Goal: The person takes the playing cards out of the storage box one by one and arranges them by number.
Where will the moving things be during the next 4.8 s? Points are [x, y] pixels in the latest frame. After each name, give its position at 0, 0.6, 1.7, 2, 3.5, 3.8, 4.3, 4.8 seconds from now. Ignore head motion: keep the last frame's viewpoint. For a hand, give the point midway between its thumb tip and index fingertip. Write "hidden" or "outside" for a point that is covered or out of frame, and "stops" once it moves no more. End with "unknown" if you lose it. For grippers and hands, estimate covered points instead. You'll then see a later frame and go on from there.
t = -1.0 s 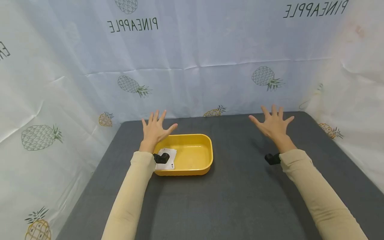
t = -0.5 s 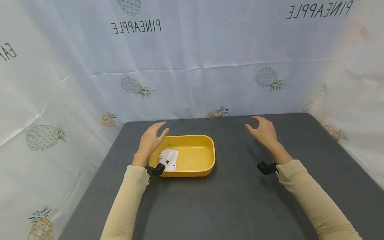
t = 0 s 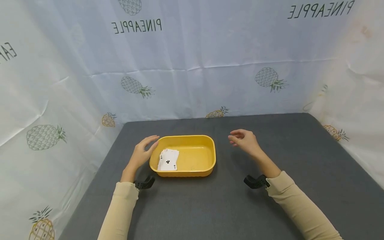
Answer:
ace of clubs card: [167, 162] [167, 162] [167, 162] [167, 162] [172, 158] [173, 155] [178, 149] [195, 138]
left hand: [157, 142] [154, 149] [153, 151] stops
right hand: [230, 136] [200, 152] [178, 163] [175, 164] [177, 162] [178, 158] [185, 152] [202, 141]

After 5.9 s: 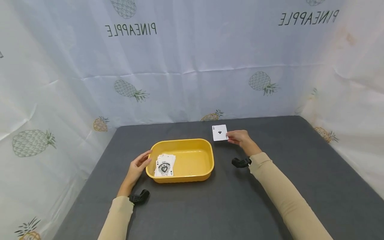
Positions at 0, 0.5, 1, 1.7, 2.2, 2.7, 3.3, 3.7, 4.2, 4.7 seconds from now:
right hand: [228, 135] [231, 136] [232, 137] [235, 136] [224, 138] [209, 141] [193, 152] [180, 162] [171, 169] [166, 170]

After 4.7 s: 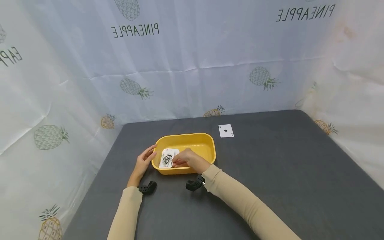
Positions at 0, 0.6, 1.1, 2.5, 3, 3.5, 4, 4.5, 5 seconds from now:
ace of spades card: [167, 160] [167, 159] [171, 154] [214, 127] [234, 127] [242, 128] stops
right hand: [170, 163] [169, 164] [175, 158] [222, 131] [243, 131] [251, 130] stops

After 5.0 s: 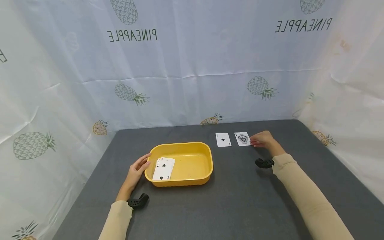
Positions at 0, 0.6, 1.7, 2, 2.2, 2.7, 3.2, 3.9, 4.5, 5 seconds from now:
two of spades card: [163, 171] [163, 171] [163, 171] [163, 171] [163, 171] [163, 171] [160, 169] [165, 168] [169, 161] [180, 156]
right hand: [252, 140] [224, 148] [181, 168] [175, 174] [173, 175] [169, 173] [164, 170] [169, 169] [173, 164] [187, 160]

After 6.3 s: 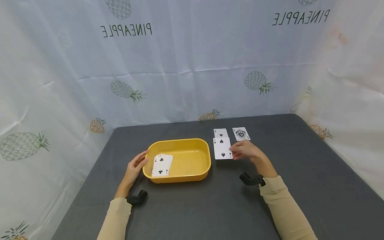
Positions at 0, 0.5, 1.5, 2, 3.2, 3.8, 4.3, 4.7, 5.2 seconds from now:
two of spades card: [223, 148] [225, 155] stops
right hand: [230, 153] [232, 158] [234, 161] [235, 160] [191, 160] [173, 167] [170, 166] [167, 166] [164, 167]

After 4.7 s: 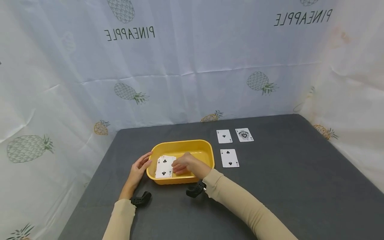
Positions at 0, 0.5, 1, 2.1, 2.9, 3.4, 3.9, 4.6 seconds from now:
two of clubs card: [164, 167] [163, 166] [163, 165] [168, 163] [177, 160] [191, 157] [206, 154] [231, 149]
right hand: [170, 167] [168, 168] [167, 168] [172, 166] [184, 160] [198, 159] [215, 157] [240, 150]

